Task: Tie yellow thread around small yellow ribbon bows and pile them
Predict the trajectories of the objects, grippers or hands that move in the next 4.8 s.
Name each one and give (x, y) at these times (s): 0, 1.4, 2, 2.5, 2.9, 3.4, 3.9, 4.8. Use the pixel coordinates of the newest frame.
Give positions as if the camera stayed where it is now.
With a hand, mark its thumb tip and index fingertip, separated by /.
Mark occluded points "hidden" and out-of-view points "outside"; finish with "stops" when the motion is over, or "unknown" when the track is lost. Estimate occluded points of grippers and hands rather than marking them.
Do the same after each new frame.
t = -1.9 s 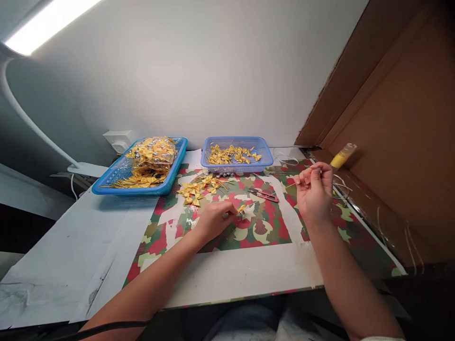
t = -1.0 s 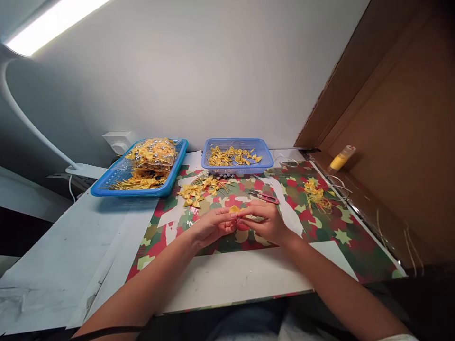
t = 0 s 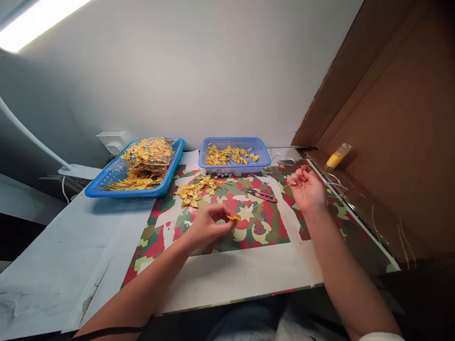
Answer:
small yellow ribbon bow with bell: (233, 218) (247, 227) (238, 226) stops
thin yellow sewing thread: (267, 196) (241, 183) stops
short gold cord: hidden hidden hidden hidden (207, 183) (229, 202) (231, 209) (232, 211)
left hand: (237, 224)/(236, 223) (251, 234)/(249, 227) (208, 195)/(209, 190) (193, 185)/(193, 187) (205, 188)/(206, 187) (229, 206)/(226, 208) (228, 209)/(228, 205) (226, 213)/(229, 212)
right hand: (298, 169)/(303, 170) (236, 159)/(239, 157) (241, 157)/(239, 155) (234, 183)/(232, 184) (228, 188)/(225, 190) (236, 203)/(237, 205) (236, 207)/(240, 207) (236, 207)/(241, 207)

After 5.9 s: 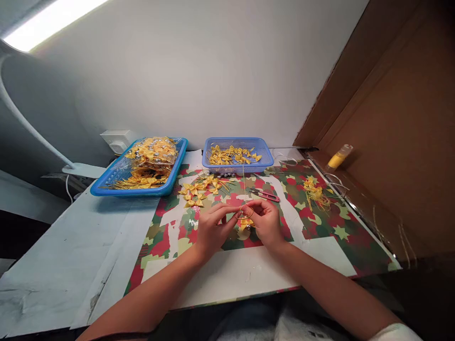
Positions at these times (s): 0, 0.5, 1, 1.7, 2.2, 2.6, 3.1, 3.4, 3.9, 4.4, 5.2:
small yellow ribbon bow with bell: (245, 224) (245, 224) (245, 224) (245, 224) (245, 224) (245, 224) (246, 221) (251, 221) (253, 214) stops
short gold cord: (240, 210) (242, 210) (243, 212) (244, 214) (245, 215) (246, 216) (251, 215) (260, 220) (261, 225) (257, 228) (249, 223)
left hand: (239, 213)/(241, 212) (237, 213)/(240, 212) (239, 215)/(241, 214) (239, 215)/(241, 215) (240, 217)/(242, 216) (241, 217)/(242, 217) (246, 223)/(241, 221) (247, 225)/(245, 223) (251, 214)/(246, 221) (255, 221)/(249, 223) (251, 218)/(247, 223)
right hand: (242, 207)/(245, 207) (241, 211)/(238, 212) (244, 207)/(241, 218) (246, 210)/(244, 219) (248, 210)/(248, 219) (246, 210)/(245, 220) (248, 208)/(250, 217) (262, 217)/(261, 223) (258, 215)/(255, 223) (259, 216)/(257, 224) (256, 218)/(262, 229)

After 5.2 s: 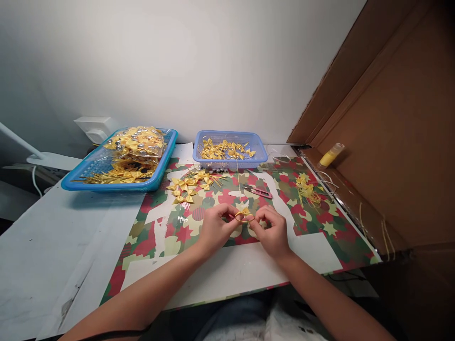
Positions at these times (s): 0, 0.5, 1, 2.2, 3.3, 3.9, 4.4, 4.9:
small yellow ribbon bow with bell: (245, 214) (239, 212) (237, 212) (238, 215) (221, 199) (218, 199) (223, 229) (222, 200)
thin yellow sewing thread: (238, 176) (238, 176) (244, 223) (246, 231) (260, 218) (243, 225) (238, 226) (232, 197)
short gold cord: (241, 221) hidden hidden hidden hidden hidden (203, 227) hidden
left hand: (243, 216)/(239, 220) (243, 219)/(237, 224) (236, 210)/(230, 216) (234, 217)/(232, 221) (226, 199)/(216, 202) (218, 201)/(209, 202) (220, 226)/(213, 223) (221, 202)/(215, 202)
right hand: (248, 216)/(253, 227) (241, 208)/(239, 215) (253, 214)/(255, 232) (251, 234)/(259, 240) (304, 234)/(293, 237) (267, 249)/(267, 258) (246, 211)/(250, 218) (243, 191)/(242, 192)

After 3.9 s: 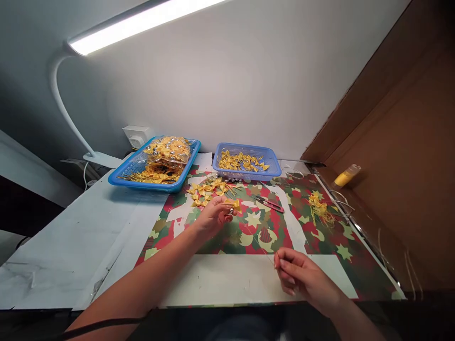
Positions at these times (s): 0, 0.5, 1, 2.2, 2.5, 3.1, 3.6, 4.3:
small yellow ribbon bow with bell: (235, 206) (238, 233) (237, 208) (242, 212) stops
thin yellow sewing thread: (257, 232) (251, 233) (247, 206) hidden hidden hidden hidden hidden
left hand: (234, 208)/(225, 208) (237, 230)/(228, 227) (237, 209)/(231, 209) (240, 212)/(233, 216) (240, 212)/(233, 216) (241, 212)/(233, 217) (242, 215)/(238, 218) (243, 214)/(237, 217)
right hand: (278, 260)/(278, 270) (258, 221)/(261, 229) (256, 202)/(255, 202) (247, 221)/(247, 227) stops

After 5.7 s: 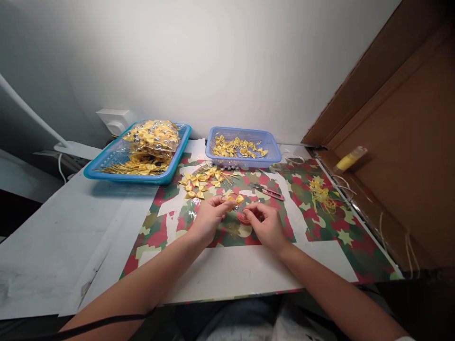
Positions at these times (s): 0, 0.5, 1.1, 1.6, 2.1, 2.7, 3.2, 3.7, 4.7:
small yellow ribbon bow with bell: (237, 200) (237, 202) (238, 201) (238, 199) (233, 196) (242, 205) (244, 207) stops
thin yellow sewing thread: (240, 212) (244, 212) (251, 208) (273, 203) (257, 207) hidden hidden hidden hidden
left hand: (238, 201)/(229, 207) (237, 205)/(233, 207) (237, 202)/(232, 206) (241, 202)/(231, 207) (236, 198)/(229, 192) (243, 205)/(240, 204) (244, 209)/(242, 206) stops
right hand: (246, 210)/(244, 217) (245, 213)/(241, 212) (269, 215)/(259, 217) (338, 206)/(336, 211) (297, 212)/(290, 214) (250, 211)/(246, 211) (250, 210)/(251, 217) stops

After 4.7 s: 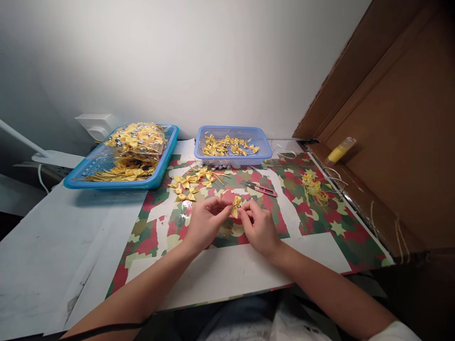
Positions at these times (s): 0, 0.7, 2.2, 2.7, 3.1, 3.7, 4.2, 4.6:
left hand: (235, 206)/(233, 207) (235, 205)/(232, 207) (236, 206)/(232, 212) (234, 208)/(234, 210) (231, 208)/(234, 210) (229, 207)/(230, 213) (230, 209)/(229, 217) (232, 209)/(230, 219)

